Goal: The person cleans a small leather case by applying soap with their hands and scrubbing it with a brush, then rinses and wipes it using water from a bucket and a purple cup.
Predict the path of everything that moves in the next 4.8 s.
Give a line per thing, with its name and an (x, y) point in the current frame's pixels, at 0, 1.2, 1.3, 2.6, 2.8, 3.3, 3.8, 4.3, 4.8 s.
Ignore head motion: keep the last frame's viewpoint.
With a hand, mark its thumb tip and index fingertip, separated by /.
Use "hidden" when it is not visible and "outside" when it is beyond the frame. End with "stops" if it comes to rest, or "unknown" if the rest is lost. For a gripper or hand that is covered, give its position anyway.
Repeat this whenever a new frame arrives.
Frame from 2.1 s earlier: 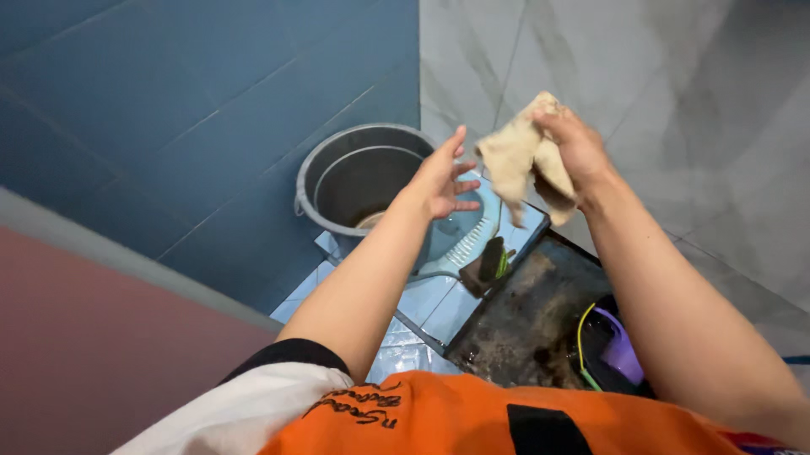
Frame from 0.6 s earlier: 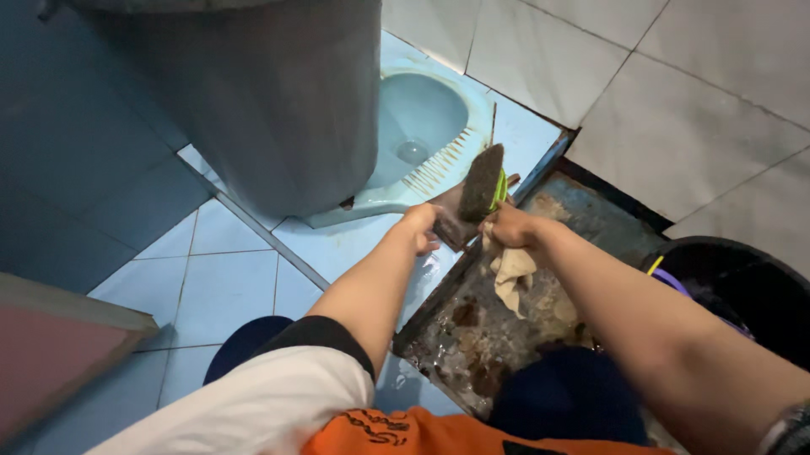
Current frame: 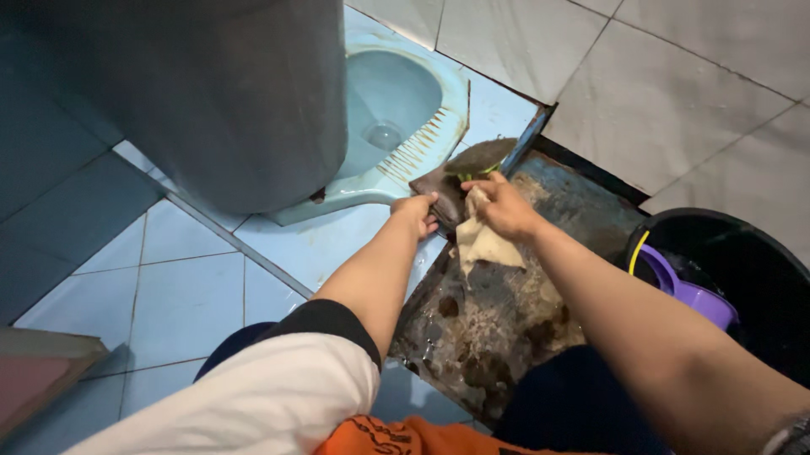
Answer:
beige cloth: (483, 243) (531, 136) (530, 138) (547, 332) stops
brown leather case with loop strap: (439, 196) (421, 194) (426, 208) (410, 235) (408, 244) (411, 252) (404, 247) (409, 274) (412, 282)
flat dark item with green strap: (480, 159) (498, 202) stops
purple plastic cup with handle: (694, 298) hidden hidden (694, 383) (694, 379) (715, 376) (781, 282) (515, 303) (510, 297)
left hand: (437, 193)/(429, 198) (379, 211)/(385, 207) (384, 222)/(392, 216) (385, 277)/(390, 277) (391, 277)/(388, 272) (405, 289)/(429, 271) (422, 271)/(452, 263) (432, 288)/(424, 233) (413, 290)/(433, 253)
right hand: (474, 202)/(460, 188) (559, 121)/(584, 105) (545, 134)/(557, 118) (680, 276)/(667, 274) (685, 303)/(672, 304) (736, 323)/(753, 327) outside (538, 333)/(538, 319) (515, 325)/(525, 311)

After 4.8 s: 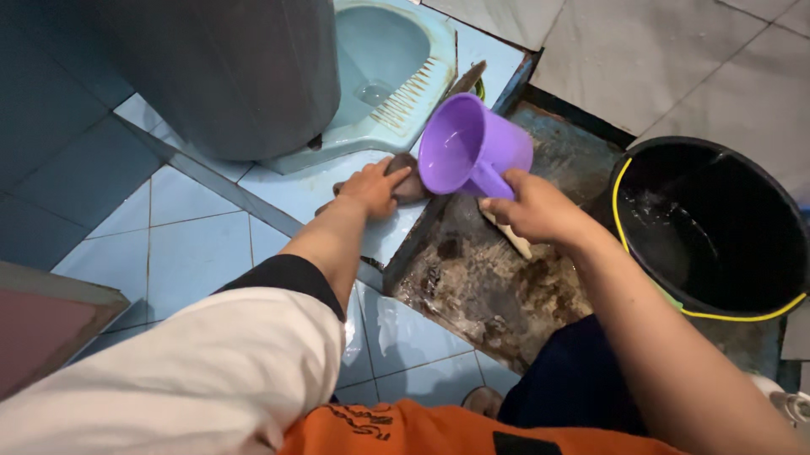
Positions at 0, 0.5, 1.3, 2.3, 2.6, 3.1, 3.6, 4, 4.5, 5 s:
brown leather case with loop strap: (390, 181) (387, 182) (406, 166) (365, 141) (369, 114) (393, 173) (380, 184) stops
purple plastic cup with handle: (473, 147) (496, 154) (507, 138) (639, 107) outside (687, 252) (731, 236) stops
left hand: (392, 205)/(408, 169) (392, 158)/(391, 156) (422, 162)/(383, 138) (392, 132)/(334, 158) (377, 165)/(334, 102) (364, 193)/(381, 144) (384, 204)/(385, 157) (406, 208)/(399, 154) (402, 209)/(395, 158) (398, 205)/(394, 156)
right hand: (484, 202)/(493, 193) (514, 171)/(512, 169) (524, 168)/(516, 164) (614, 104)/(612, 109) (710, 130)/(711, 139) (678, 214)/(667, 217) unknown

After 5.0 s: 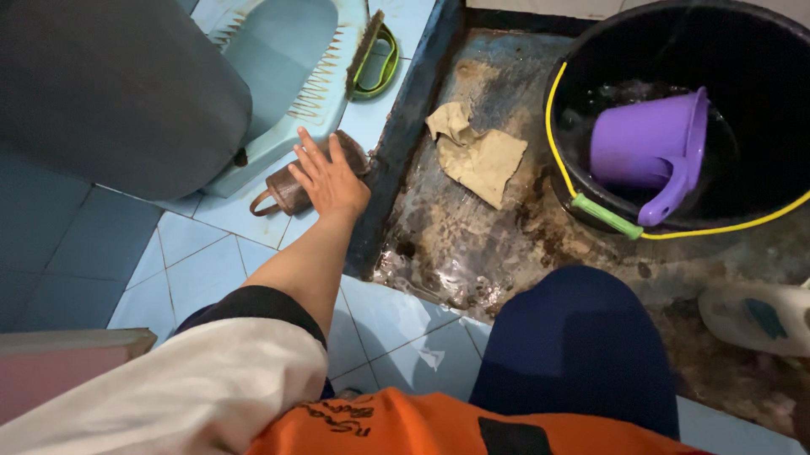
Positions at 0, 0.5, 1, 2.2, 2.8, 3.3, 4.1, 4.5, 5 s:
green and white scrub brush: hidden hidden hidden (345, 159) (343, 160) (360, 152) (408, 173) (415, 174) (415, 181)
white soap pump bottle: (759, 318) (759, 318) (759, 318) (762, 293) (721, 273) (459, 194) (421, 181) (427, 174) (436, 182)
left hand: (348, 184)/(329, 134) (363, 172)/(324, 126) (380, 107)/(340, 92) (342, 142)/(324, 135) (317, 136)/(348, 137) (329, 130)/(364, 124) (384, 161)/(400, 167) (391, 162)/(409, 164) (397, 166)/(414, 165)

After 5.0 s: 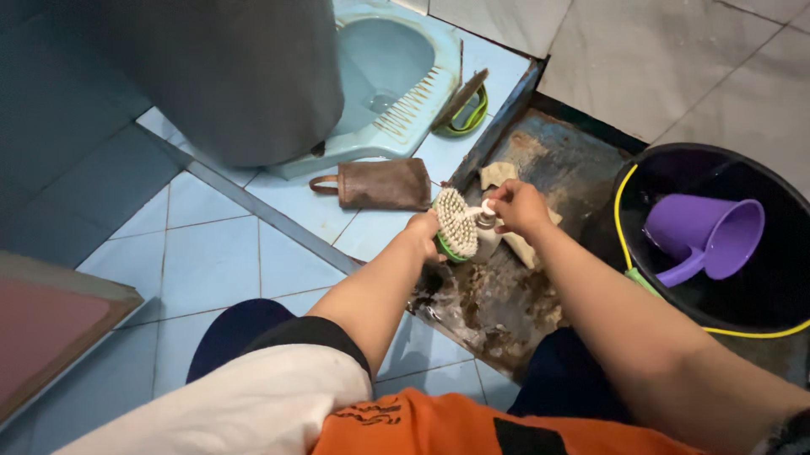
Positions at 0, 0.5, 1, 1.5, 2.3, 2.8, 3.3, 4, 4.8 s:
brown leather case with loop strap: (383, 185) (383, 185) (383, 185) (374, 174) (383, 192) (389, 190) (375, 194) (363, 200) (375, 187)
green and white scrub brush: (454, 225) (435, 202) (425, 181) (439, 163) (433, 154) (397, 205) (425, 163) (399, 161) (370, 194)
white soap pump bottle: (485, 234) (488, 221) (549, 219) (518, 201) stops
left hand: (441, 207)/(457, 210) (413, 185)/(431, 189) (398, 175)/(415, 177) (407, 156)/(408, 154) (375, 245)/(380, 220) (369, 249)/(379, 221) (362, 242)/(373, 218) (361, 252)/(366, 222) (359, 247)/(362, 215)
right hand: (492, 202)/(494, 200) (485, 242)/(504, 206) (550, 226)/(579, 207) (457, 147)/(419, 166) (410, 184)/(411, 145) (397, 217)/(393, 181) (402, 195)/(408, 161) (384, 189)/(385, 156) (371, 208)/(370, 176)

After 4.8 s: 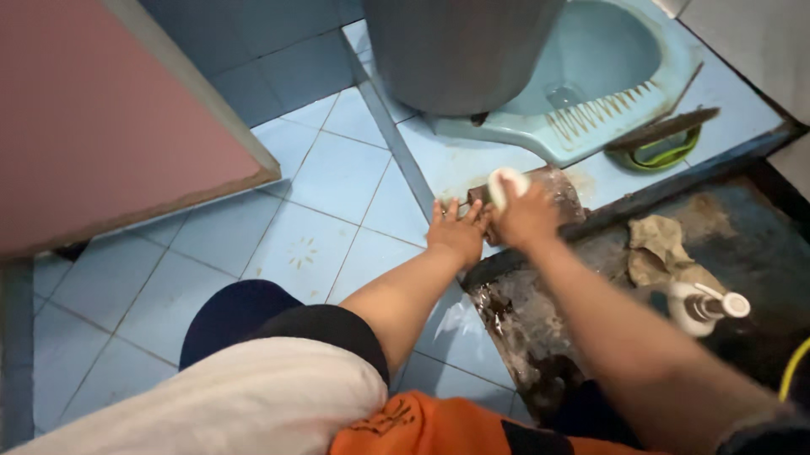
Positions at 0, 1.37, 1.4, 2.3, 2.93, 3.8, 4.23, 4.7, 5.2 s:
brown leather case with loop strap: (532, 202) (527, 203) (525, 204) (523, 206) (513, 207) (532, 204) (519, 196) (529, 198) (516, 169)
green and white scrub brush: (508, 190) (550, 207) (565, 202) (583, 184) (530, 179) (498, 207) (488, 204) (488, 202) (509, 185)
left hand: (471, 241)/(490, 210) (494, 240)/(494, 213) (494, 241)/(494, 214) (494, 241)/(483, 202) (493, 238)/(478, 204) (478, 234)/(470, 202) (477, 238)/(463, 201) (475, 242)/(468, 202) (488, 232)/(468, 190)
right hand: (502, 205)/(517, 172) (525, 222)/(555, 191) (533, 216)/(564, 186) (540, 197)/(567, 169) (511, 192)/(527, 162) (479, 215)/(498, 185) (469, 220)/(474, 179) (474, 226)/(479, 183) (488, 207)/(499, 168)

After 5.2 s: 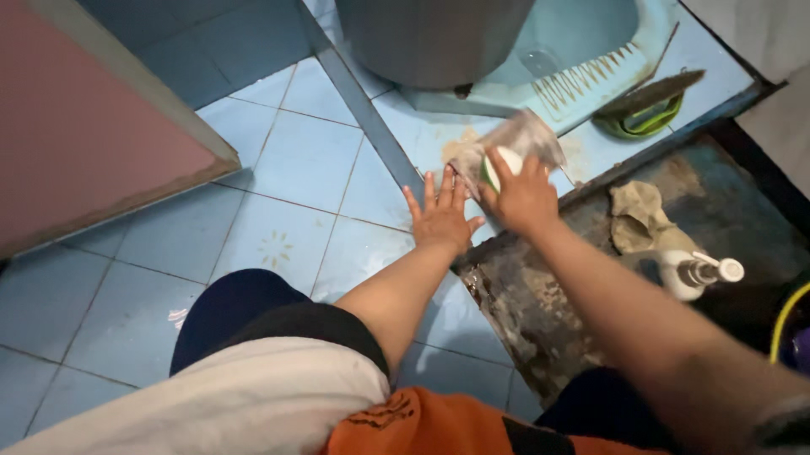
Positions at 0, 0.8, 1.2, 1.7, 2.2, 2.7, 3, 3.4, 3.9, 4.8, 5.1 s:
brown leather case with loop strap: (509, 152) (523, 178) (524, 178) (522, 181) (523, 187) (507, 203) (498, 191) (509, 189) (520, 183) (530, 182) (507, 189)
green and white scrub brush: (502, 168) (505, 195) (558, 168) (575, 152) (573, 166) (553, 165) (549, 148) (565, 143) (510, 166) (497, 186) (540, 158)
left hand: (482, 218)/(460, 175) (483, 220)/(464, 181) (494, 219)/(475, 174) (487, 221)/(471, 179) (491, 224)/(477, 180) (496, 236)/(464, 173) (492, 223)/(467, 176) (492, 225)/(465, 184) (493, 225)/(467, 181) (482, 217)/(470, 181) (490, 224)/(468, 181)
right hand: (482, 191)/(491, 151) (485, 216)/(499, 175) (527, 184)/(550, 147) (535, 168)/(556, 134) (538, 180)/(563, 143) (523, 182)/(545, 144) (506, 159)/(527, 127) (523, 154)/(544, 127) (496, 177)/(512, 140) (481, 199)/(494, 164) (503, 174)/(528, 138)

